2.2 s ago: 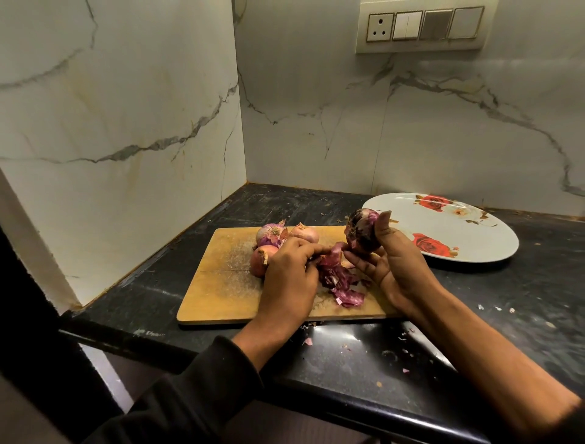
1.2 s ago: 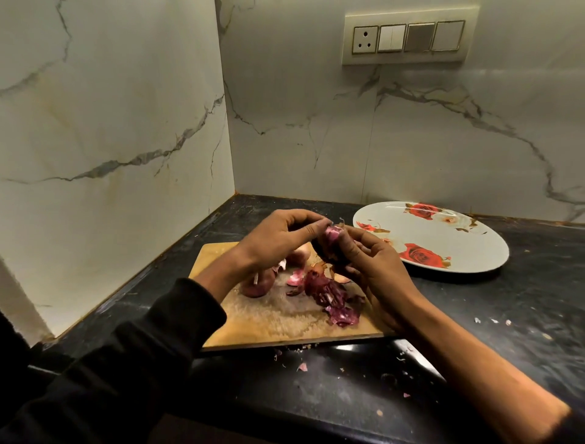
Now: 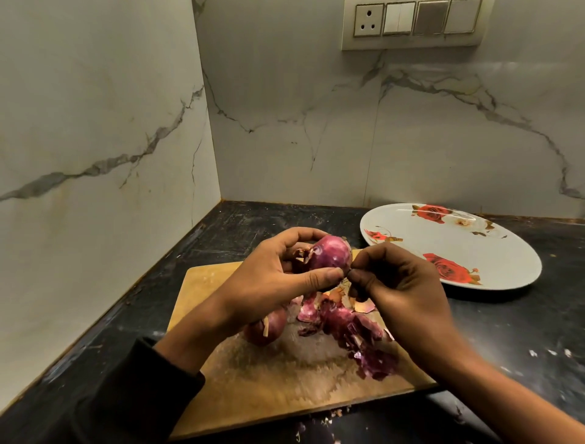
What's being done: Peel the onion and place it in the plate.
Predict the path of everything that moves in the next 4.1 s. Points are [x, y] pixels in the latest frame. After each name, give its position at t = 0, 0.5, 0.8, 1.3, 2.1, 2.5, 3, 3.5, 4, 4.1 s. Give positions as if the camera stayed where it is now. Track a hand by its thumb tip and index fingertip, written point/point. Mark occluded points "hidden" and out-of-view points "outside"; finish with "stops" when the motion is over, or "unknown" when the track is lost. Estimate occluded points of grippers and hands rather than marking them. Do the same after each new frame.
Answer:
partly peeled red onion: [329, 256] [332, 259] [330, 269] [331, 267] [331, 268] [330, 268] [330, 275] [331, 271] stops
left hand: [336, 276]/[333, 231] [339, 292]/[338, 228] [338, 308]/[339, 240] [341, 289]/[337, 240] [335, 290]/[337, 241] [334, 295]/[334, 241] [340, 314]/[338, 246] [335, 300]/[335, 244] [331, 294]/[332, 243] [331, 293]/[331, 243]
right hand: [347, 276]/[349, 269] [342, 299]/[334, 299] [363, 264]/[353, 247] [358, 279]/[353, 259] [350, 284]/[343, 258] [347, 284]/[349, 260] [346, 288]/[353, 280] [351, 278]/[355, 279] [348, 277]/[351, 265] [348, 285]/[349, 266]

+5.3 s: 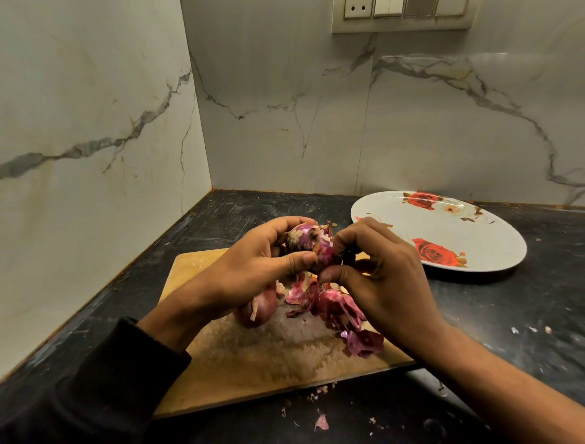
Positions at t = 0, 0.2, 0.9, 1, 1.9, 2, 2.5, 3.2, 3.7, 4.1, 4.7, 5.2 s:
left hand: [311, 257]/[318, 223] [310, 256]/[319, 223] [306, 244]/[322, 238] [308, 244]/[322, 237] [302, 228]/[320, 231] [300, 221]/[324, 233] [300, 228]/[312, 221] [295, 228]/[323, 232] [298, 224]/[329, 238] [301, 222]/[331, 236] [295, 222]/[331, 239] [292, 213]/[326, 244]
right hand: [317, 270]/[332, 257] [318, 271]/[331, 259] [315, 278]/[332, 256] [316, 277]/[333, 257] [328, 251]/[334, 248] [330, 249]/[332, 249] [332, 290]/[331, 288] [324, 268]/[331, 241] [309, 287]/[327, 248] [309, 290]/[327, 257] [309, 282]/[327, 261] [310, 275]/[317, 249]

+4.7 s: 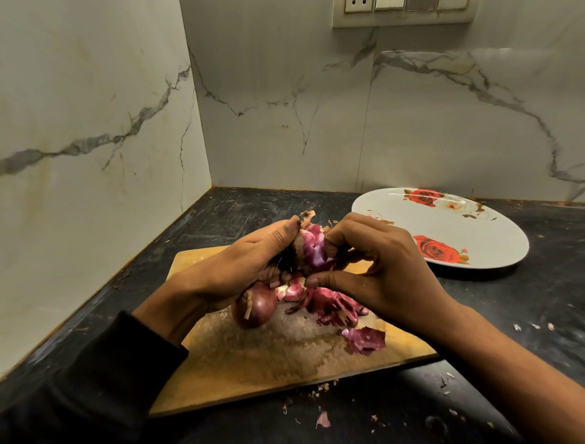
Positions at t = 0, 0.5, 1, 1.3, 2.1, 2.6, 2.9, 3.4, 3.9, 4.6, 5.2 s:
partly peeled red onion: [311, 249] [307, 245] [303, 240] [303, 236] [305, 235] [305, 231] [308, 235] [306, 231] [302, 230] [299, 230] [312, 240]
left hand: [296, 218]/[332, 236] [293, 210]/[327, 241] [291, 204]/[320, 244] [288, 200]/[326, 236] [287, 208]/[321, 239] [287, 202]/[327, 225] [293, 206]/[315, 238] [294, 207]/[318, 237] [282, 205]/[322, 239] [286, 204]/[313, 222] [302, 248]/[310, 218]
right hand: [310, 279]/[329, 258] [311, 272]/[318, 246] [309, 265]/[321, 242] [311, 263]/[325, 237] [318, 258]/[325, 245] [305, 262]/[328, 238] [306, 259]/[329, 244] [318, 249]/[327, 238] [320, 252]/[327, 247] [313, 291]/[313, 286] [339, 234]/[330, 215]

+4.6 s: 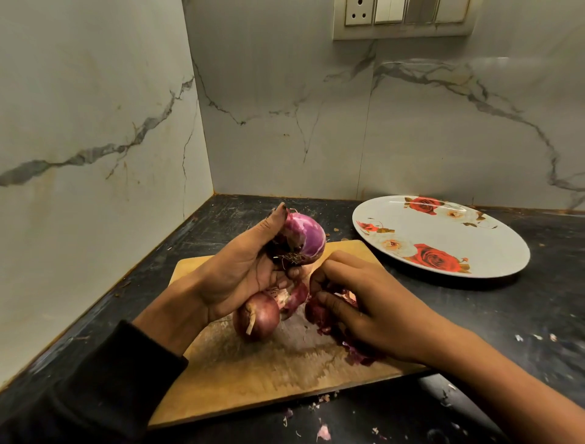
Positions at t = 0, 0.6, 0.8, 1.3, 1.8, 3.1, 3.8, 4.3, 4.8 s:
partly peeled red onion: [300, 239] [313, 249] [318, 251] [315, 254] [318, 253] [315, 254] [314, 251] stops
left hand: [287, 214]/[314, 231] [303, 257]/[311, 227] [306, 258]/[315, 225] [307, 257]/[319, 229] [310, 261]/[318, 228] stops
right hand: [314, 300]/[314, 295] [340, 244]/[330, 224] [340, 244]/[327, 225] [337, 246]/[324, 225] [338, 244]/[327, 228] [335, 250]/[331, 251] [336, 240]/[323, 231] [339, 241]/[329, 237] [346, 239]/[336, 232]

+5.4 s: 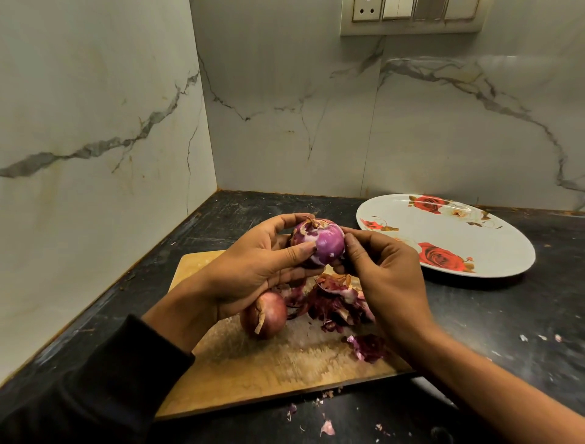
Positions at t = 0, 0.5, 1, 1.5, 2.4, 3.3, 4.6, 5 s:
partly peeled red onion: [319, 242] [321, 246] [317, 241] [319, 241] [313, 233] [312, 228] [312, 237] [312, 240]
left hand: [309, 249]/[314, 220] [311, 255]/[317, 221] [308, 249]/[315, 219] [308, 247]/[316, 218] [301, 232]/[314, 220] [294, 221]/[315, 224] [304, 240]/[313, 222] [306, 243]/[315, 223]
right hand: [345, 239]/[335, 228] [347, 240]/[337, 231] [343, 233]/[332, 230] [351, 237]/[340, 228] [332, 238]/[331, 219] [339, 249]/[334, 228] [335, 235]/[330, 217] [337, 235]/[331, 226]

